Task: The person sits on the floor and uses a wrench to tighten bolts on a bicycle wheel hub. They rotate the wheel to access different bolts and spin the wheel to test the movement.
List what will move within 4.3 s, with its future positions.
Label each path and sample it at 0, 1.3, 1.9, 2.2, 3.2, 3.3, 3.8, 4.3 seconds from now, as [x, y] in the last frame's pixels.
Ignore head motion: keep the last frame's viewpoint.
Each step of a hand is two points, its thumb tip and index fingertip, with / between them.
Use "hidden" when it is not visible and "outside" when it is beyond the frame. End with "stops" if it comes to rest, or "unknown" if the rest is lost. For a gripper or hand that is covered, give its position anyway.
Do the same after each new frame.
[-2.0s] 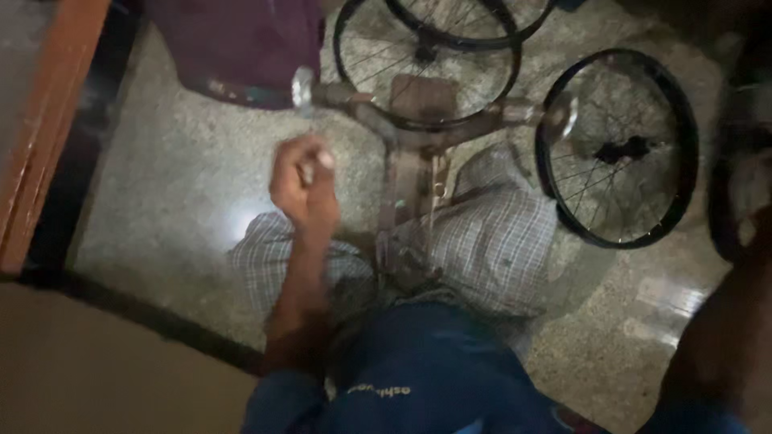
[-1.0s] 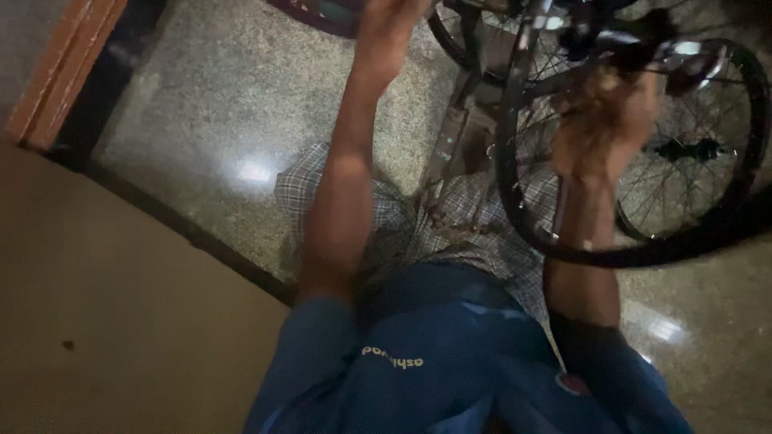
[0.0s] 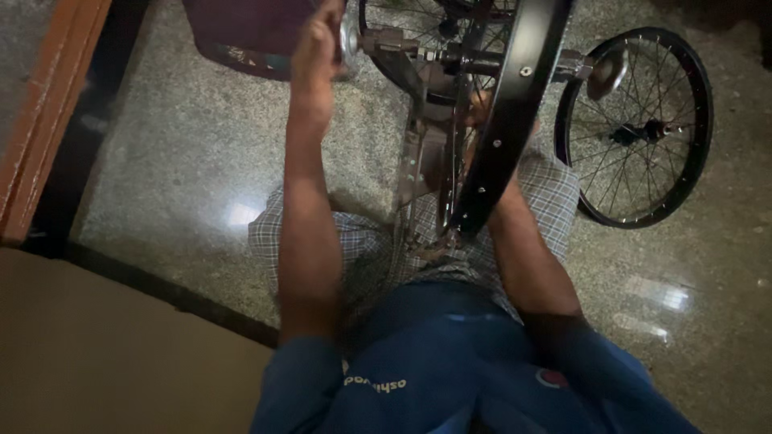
black spoked bicycle wheel: [507, 84] [526, 82] [520, 81] [519, 74] [478, 89] [477, 85] [467, 86] [474, 90]
round metal truing stand knob: [608, 72] [608, 72] [608, 72] [608, 72] [608, 72] [608, 72] [607, 92] [609, 90]
left hand: [308, 40]/[336, 38] [296, 33]/[337, 57] [287, 49]/[334, 69] [303, 53]/[343, 59] [456, 95]/[463, 96] [454, 98]/[463, 98] [453, 101]/[462, 100] [450, 108]/[451, 100]
right hand: [480, 109]/[494, 102] [494, 97]/[495, 106] [490, 97]/[506, 108] [488, 96]/[501, 104] [486, 101]/[490, 82] [485, 105]/[493, 99] [643, 65]/[643, 56] [724, 102]/[693, 103]

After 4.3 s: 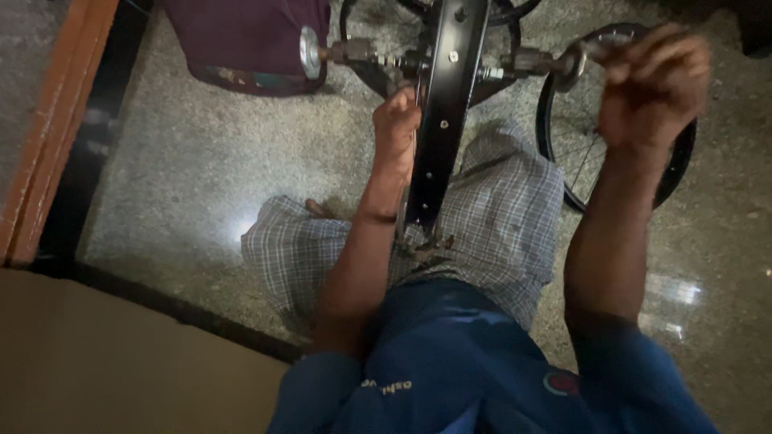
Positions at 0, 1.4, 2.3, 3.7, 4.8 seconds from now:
black spoked bicycle wheel: [449, 84] [424, 87] [425, 81] [461, 78] [457, 82]
round metal truing stand knob: [571, 66] [580, 73] [583, 75] [587, 68] [587, 68]
left hand: [428, 103]/[428, 96] [434, 109]/[431, 106] [423, 104]/[423, 109] [367, 82]/[362, 76] [285, 61]/[328, 68]
right hand: [680, 64]/[651, 69] [635, 70]/[626, 56] [620, 75]/[607, 92] [470, 98]/[468, 68] [458, 87]/[465, 71]

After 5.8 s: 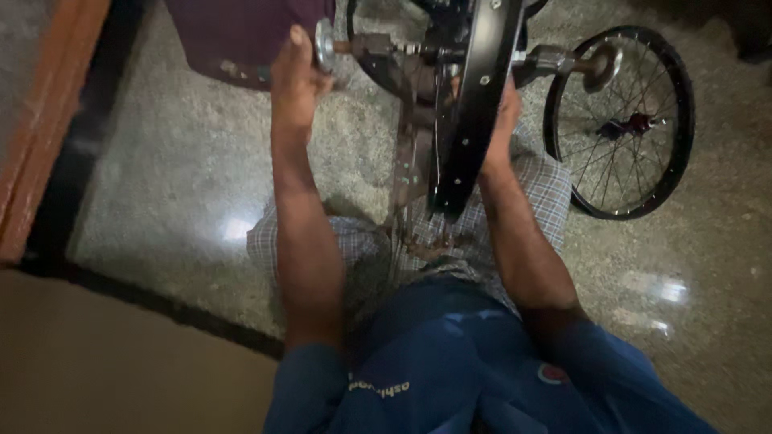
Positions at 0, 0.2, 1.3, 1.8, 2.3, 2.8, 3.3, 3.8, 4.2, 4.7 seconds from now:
black spoked bicycle wheel: [476, 78] [478, 75] [481, 80] [480, 82] [483, 70] [494, 81] [477, 72] stops
round metal truing stand knob: [602, 66] [602, 66] [602, 66] [602, 66] [602, 66] [602, 66] [592, 69] [582, 72] [590, 73] [585, 62]
left hand: [281, 38]/[320, 69] [271, 34]/[316, 77] [273, 49]/[289, 39] [371, 66]/[344, 18] outside [333, 3]/[328, 2] [327, 35]/[329, 19] [322, 34]/[326, 17] stops
right hand: [489, 76]/[467, 79] [476, 82]/[468, 83] [460, 96]/[466, 98] [461, 89]/[462, 86] [465, 87]/[465, 76] [468, 89]/[461, 86] [545, 99]/[554, 90] [571, 59]/[572, 51] [575, 51]/[571, 60] [582, 43]/[571, 63]

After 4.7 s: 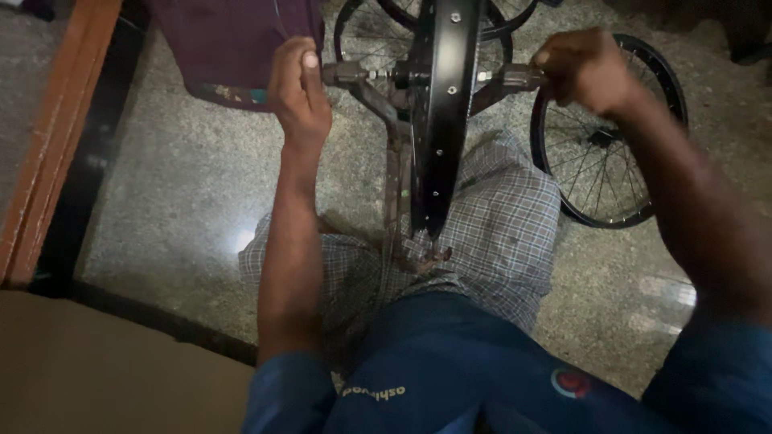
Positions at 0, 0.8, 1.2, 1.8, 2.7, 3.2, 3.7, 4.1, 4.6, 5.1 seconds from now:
black spoked bicycle wheel: [444, 90] [444, 90] [444, 90] [444, 90] [444, 90] [444, 90] [436, 88] [456, 100] [441, 119] [441, 119]
round metal truing stand knob: [308, 72] [320, 82] [319, 75] [323, 75] [313, 80] [317, 76] [303, 82] stops
round metal truing stand knob: [562, 78] [566, 90] [568, 81] [572, 87] [563, 91] [567, 88] [561, 85] [568, 86] [561, 97] [561, 97]
left hand: [309, 61]/[314, 51] [330, 46]/[325, 71] [329, 36]/[334, 42] [321, 44]/[326, 42] [332, 45]/[334, 59] [319, 52]/[316, 38] outside [393, 165]/[421, 154] [366, 205]/[367, 217] [402, 227]/[400, 207]
right hand: [559, 61]/[549, 80] [547, 76]/[553, 96] [554, 60]/[553, 76] [551, 75]/[553, 87] [536, 104]/[549, 82] [540, 77]/[541, 88] [546, 55]/[540, 74] [555, 56]/[545, 71] [521, 113]/[514, 109] [434, 180]/[440, 174]

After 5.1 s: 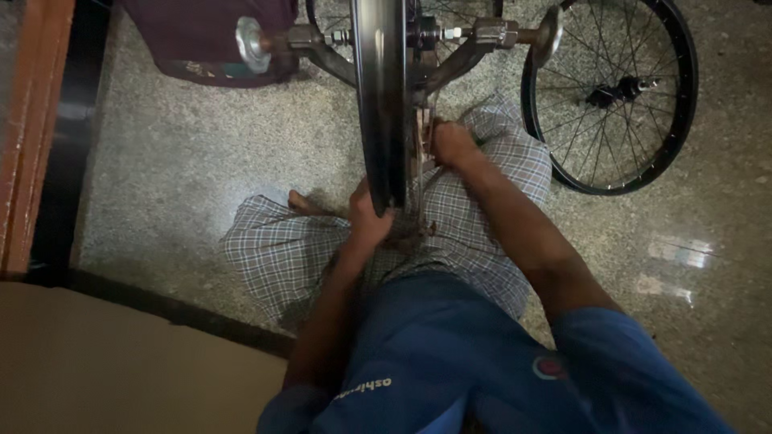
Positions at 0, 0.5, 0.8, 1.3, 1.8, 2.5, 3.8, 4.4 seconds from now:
small ring-shaped metal spoke wrench: hidden hidden [458, 115] [469, 152] [452, 173] [432, 187] hidden hidden
left hand: [391, 196]/[386, 175] [372, 108]/[362, 89] [370, 93]/[368, 87] [372, 94]/[372, 82] [372, 95]/[371, 81] [371, 94]/[370, 83] [372, 92]/[371, 80] [372, 95]/[370, 87]
right hand: [428, 144]/[435, 137] [432, 131]/[438, 118] [464, 114]/[462, 105] [468, 168]/[465, 136] [454, 171]/[450, 159] [432, 195]/[427, 178] [399, 220]/[412, 201] [399, 214]/[401, 201]

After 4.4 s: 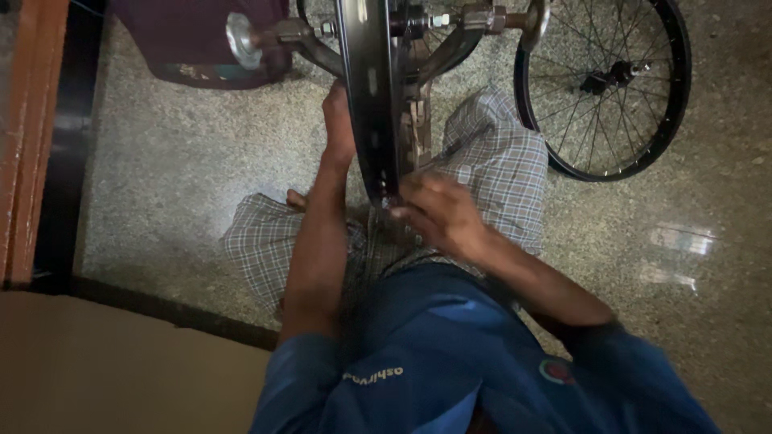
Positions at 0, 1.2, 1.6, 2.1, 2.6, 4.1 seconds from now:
black spoked bicycle wheel: [374, 60] [366, 76] [366, 76] [368, 76] [366, 77] [392, 65]
small ring-shaped metal spoke wrench: hidden [431, 188] [421, 182] [413, 163] [408, 178] [419, 148]
left hand: [364, 87]/[362, 79] [363, 87]/[363, 77] [359, 84]/[361, 76] [363, 89]/[361, 79] [356, 83]/[366, 81] [402, 157]/[397, 144]
right hand: [393, 208]/[395, 195] [433, 188]/[429, 182] [408, 198]/[410, 186] [410, 184]/[402, 168] [394, 211]/[403, 190] [411, 155]/[404, 152]

